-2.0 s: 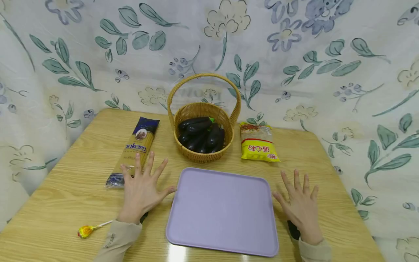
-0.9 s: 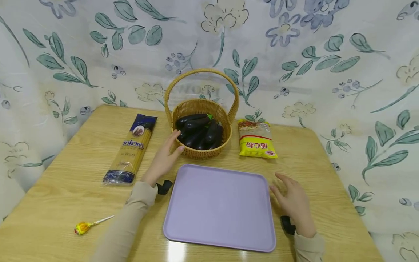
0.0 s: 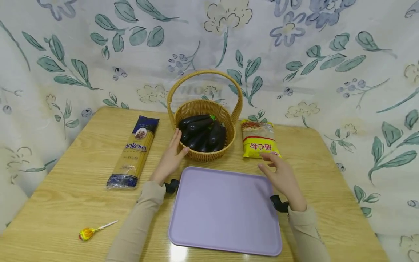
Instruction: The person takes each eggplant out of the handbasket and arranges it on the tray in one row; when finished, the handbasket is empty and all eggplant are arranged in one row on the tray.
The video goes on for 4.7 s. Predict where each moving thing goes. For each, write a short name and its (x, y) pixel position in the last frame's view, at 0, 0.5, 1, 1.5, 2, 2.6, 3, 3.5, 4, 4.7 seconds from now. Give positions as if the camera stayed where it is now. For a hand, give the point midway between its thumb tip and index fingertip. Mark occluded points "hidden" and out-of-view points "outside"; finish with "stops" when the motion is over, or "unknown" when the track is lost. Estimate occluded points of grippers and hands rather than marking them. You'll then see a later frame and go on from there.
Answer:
dark eggplant with green stem: (214, 135) (214, 135) (214, 135) (214, 135) (214, 135) (214, 135) (214, 135) (209, 132) (212, 126) (213, 125)
right hand: (254, 159) (233, 139) (218, 127) (211, 127) (206, 126) (203, 126) (202, 125) (197, 127) (204, 123) (207, 121)

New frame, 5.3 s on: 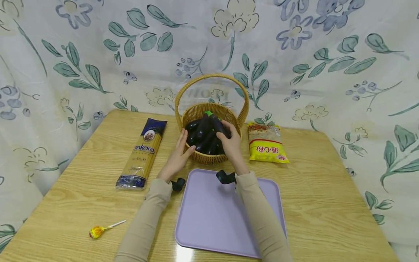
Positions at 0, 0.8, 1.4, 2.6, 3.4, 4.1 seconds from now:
dark eggplant with green stem: (219, 130) (218, 142) (217, 165) (190, 193) (189, 198) (189, 198)
right hand: (215, 126) (215, 136) (214, 159) (192, 190) (197, 186) (211, 154)

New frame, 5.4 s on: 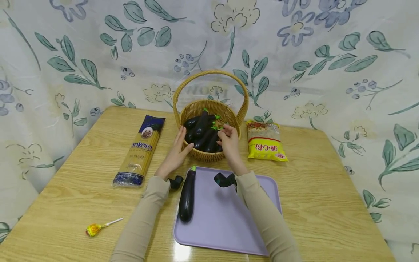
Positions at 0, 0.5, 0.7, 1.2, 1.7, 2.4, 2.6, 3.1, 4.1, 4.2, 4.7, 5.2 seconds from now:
dark eggplant with green stem: (201, 124) (201, 124) (201, 124) (201, 124) (201, 124) (198, 126) (198, 126) (198, 125) (208, 125) (209, 125) (211, 131) (211, 144)
right hand: (217, 128) (214, 124) (212, 122) (205, 116) (201, 113) (198, 114) (197, 115) (197, 117) (205, 115) (206, 115) (209, 120) (208, 132)

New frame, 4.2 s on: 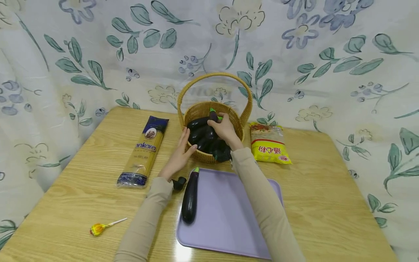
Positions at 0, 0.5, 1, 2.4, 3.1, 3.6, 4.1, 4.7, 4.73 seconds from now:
dark eggplant with green stem: (212, 126) (215, 133) (214, 145) (211, 184) (208, 192) (204, 195) (204, 198) stops
right hand: (210, 116) (212, 121) (211, 133) (205, 168) (201, 178) (198, 181) (198, 183) (204, 177) (204, 177)

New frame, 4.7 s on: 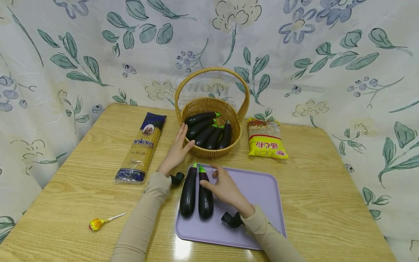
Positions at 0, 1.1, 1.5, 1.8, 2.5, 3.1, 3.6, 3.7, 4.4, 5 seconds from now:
purple eggplant with pale stem: (227, 135) (227, 135) (227, 135) (227, 135) (227, 135) (227, 135) (223, 135) (223, 136) (220, 133) (215, 127)
right hand: (202, 173) (210, 141) (214, 132) (214, 128) (214, 125) (214, 124) (214, 126) (214, 126) (214, 126) (210, 123)

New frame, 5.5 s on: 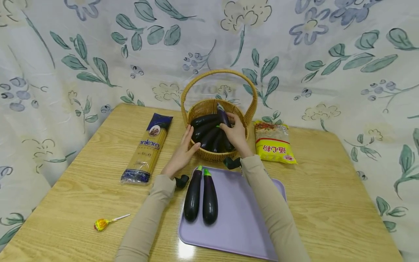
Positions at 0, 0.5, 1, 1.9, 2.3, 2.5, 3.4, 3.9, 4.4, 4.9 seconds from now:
purple eggplant with pale stem: (226, 126) (226, 132) (225, 140) (228, 161) (228, 174) (226, 180) (223, 195) (220, 199) stops
right hand: (219, 118) (220, 122) (218, 128) (221, 149) (219, 159) (217, 164) (216, 176) (215, 180) (218, 178) (220, 169)

